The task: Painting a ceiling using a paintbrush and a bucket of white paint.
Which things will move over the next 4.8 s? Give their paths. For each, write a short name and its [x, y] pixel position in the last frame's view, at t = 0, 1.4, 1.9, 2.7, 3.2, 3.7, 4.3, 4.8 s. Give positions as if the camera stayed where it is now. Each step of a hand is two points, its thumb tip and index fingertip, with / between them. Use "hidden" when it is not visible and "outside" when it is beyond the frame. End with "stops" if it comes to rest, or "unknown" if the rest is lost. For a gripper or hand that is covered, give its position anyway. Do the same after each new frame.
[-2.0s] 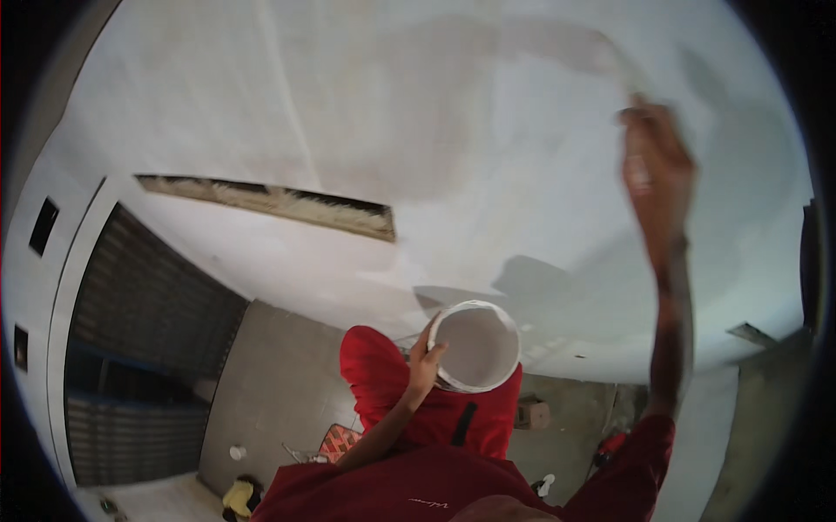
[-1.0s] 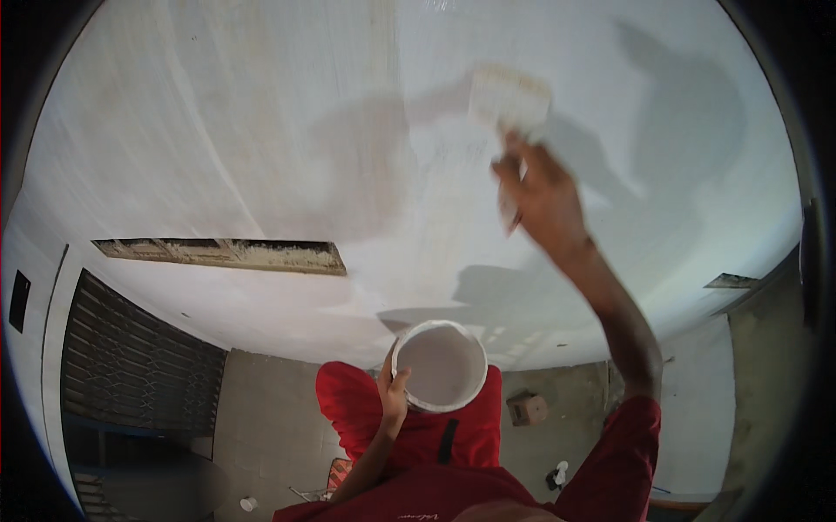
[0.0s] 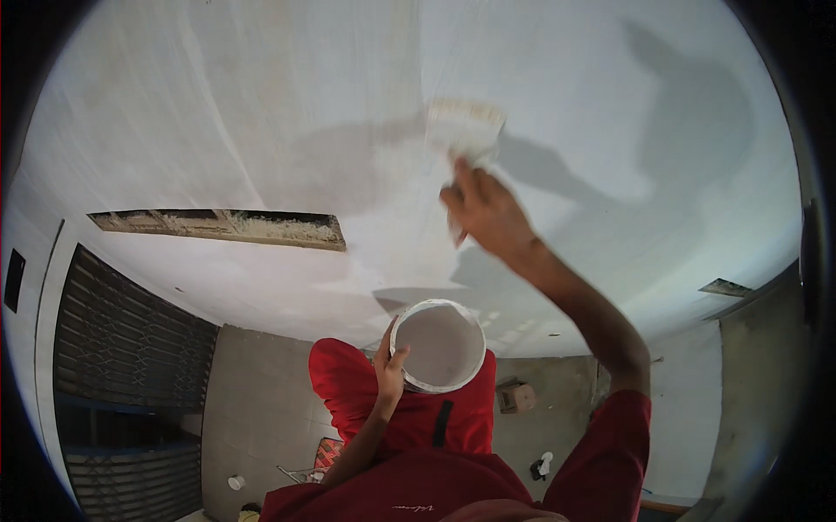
wide paintbrush: [462, 140] [546, 65] [486, 58] [515, 71] [445, 215] [537, 55] [463, 216] [511, 133]
right hand: [463, 198]/[459, 189] [558, 120]/[544, 102] [487, 77]/[490, 69] [506, 73]/[507, 63] [444, 256]/[444, 247] [558, 108]/[541, 90] [474, 246]/[468, 238] [496, 188]/[495, 173]

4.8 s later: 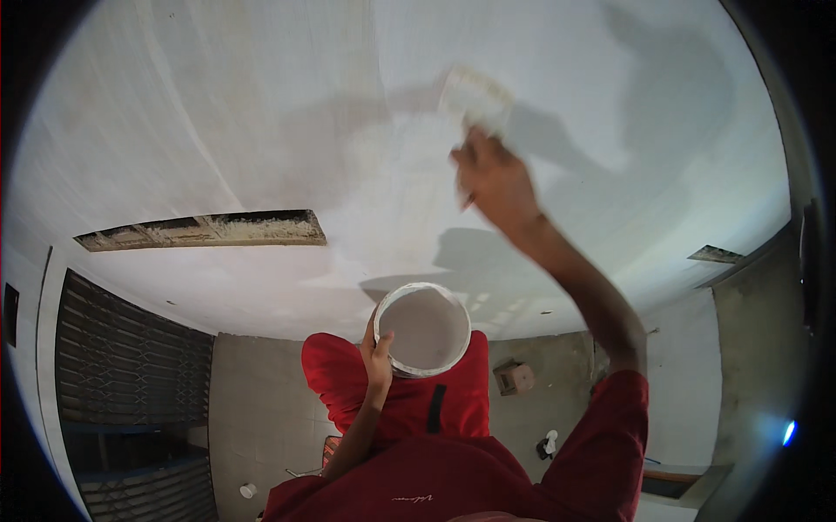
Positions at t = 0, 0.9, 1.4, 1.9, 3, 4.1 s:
wide paintbrush: [474, 111] [404, 332] [446, 326] [470, 284] [434, 113] [422, 174]
right hand: [464, 167]/[462, 151] [412, 334]/[409, 331] [470, 323]/[474, 319] [504, 302]/[505, 280] [445, 172]/[435, 155] [428, 218]/[425, 210]

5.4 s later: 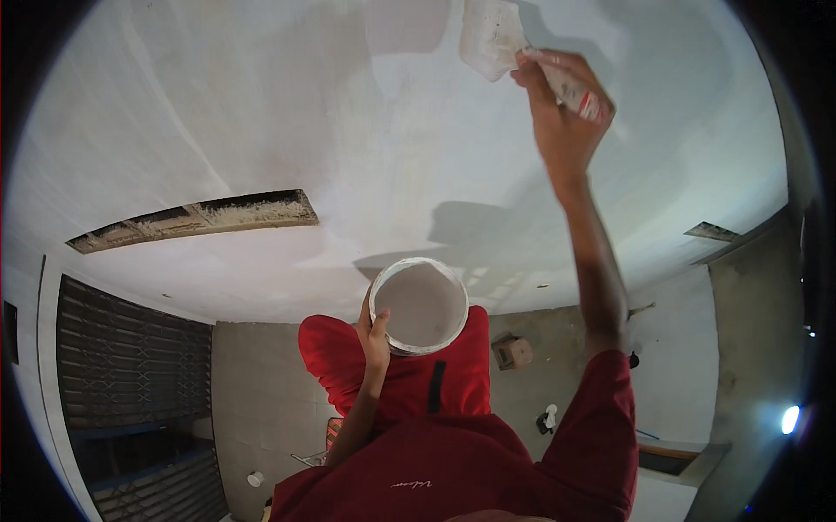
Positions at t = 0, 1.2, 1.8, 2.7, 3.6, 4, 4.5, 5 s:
wide paintbrush: [503, 50] [413, 150] [464, 58] [403, 312] [458, 239] [411, 117] [405, 94] [400, 177]
right hand: [517, 64]/[520, 57] [417, 192]/[411, 187] [452, 42]/[442, 34] [406, 308]/[411, 308] [500, 244]/[503, 237] [416, 167]/[408, 155] [425, 126]/[410, 118] [400, 214]/[399, 203]

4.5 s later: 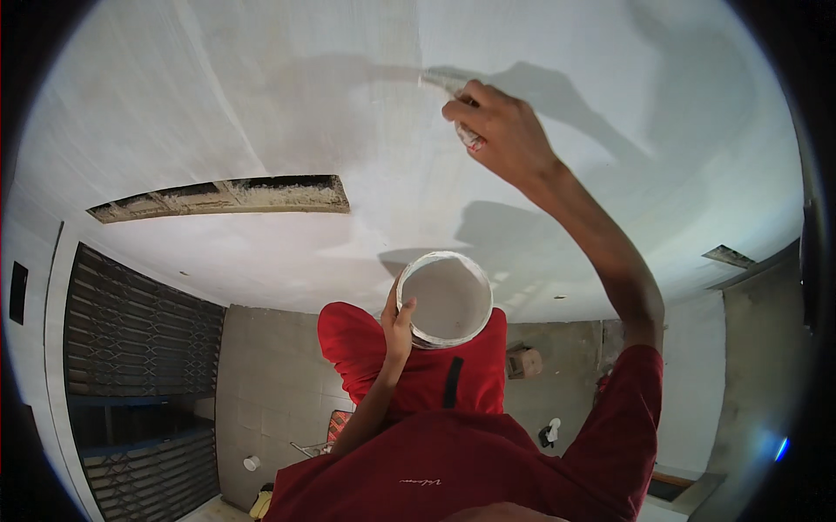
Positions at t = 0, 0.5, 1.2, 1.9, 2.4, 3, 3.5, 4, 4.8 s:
wide paintbrush: [451, 90] [435, 172] [437, 108] hidden outside outside [419, 84] outside outside
right hand: [468, 122]/[454, 113] [432, 208]/[433, 196] [439, 160]/[435, 150] unknown

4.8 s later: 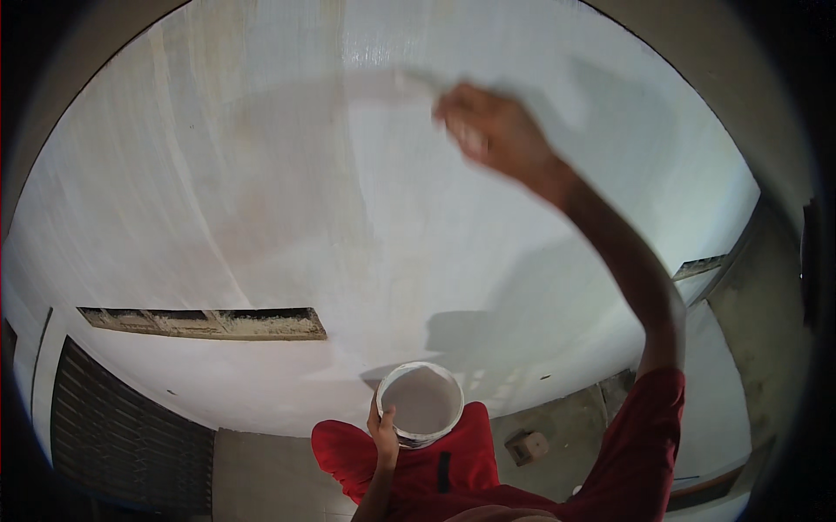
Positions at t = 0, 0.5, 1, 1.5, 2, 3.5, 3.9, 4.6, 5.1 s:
wide paintbrush: [431, 91] [427, 119] [442, 25] [439, 185] hidden [421, 240] [437, 233] [412, 50] [371, 231]
right hand: [454, 131]/[436, 113] [436, 172]/[424, 161] [460, 69]/[445, 53] [455, 229]/[444, 221] [378, 34]/[382, 23] [432, 288]/[422, 273] [436, 274]/[435, 269] [434, 87]/[424, 76] [373, 276]/[374, 267]

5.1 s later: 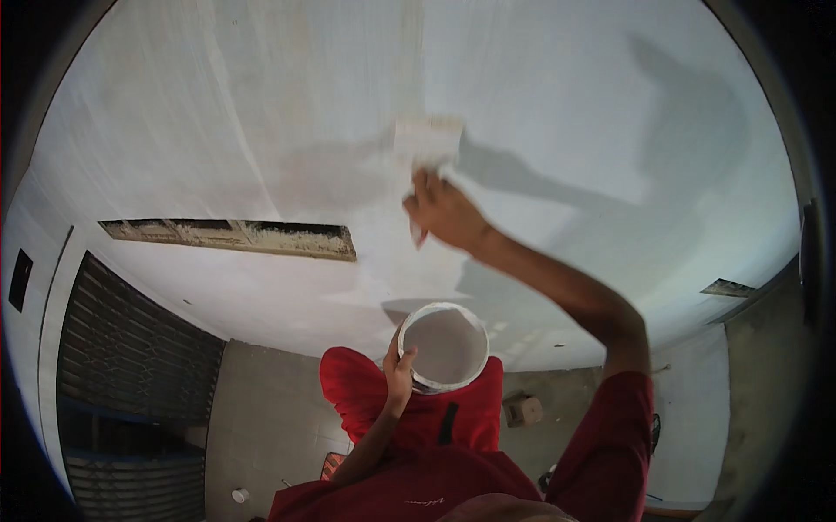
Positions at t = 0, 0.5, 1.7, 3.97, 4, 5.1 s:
wide paintbrush: [427, 151] [425, 159] [426, 337] [406, 129] [406, 123] [410, 232]
right hand: [421, 201]/[424, 192] [452, 178]/[432, 177] [432, 339]/[427, 334] [425, 175]/[409, 164] [424, 161]/[405, 151] [408, 264]/[405, 259]

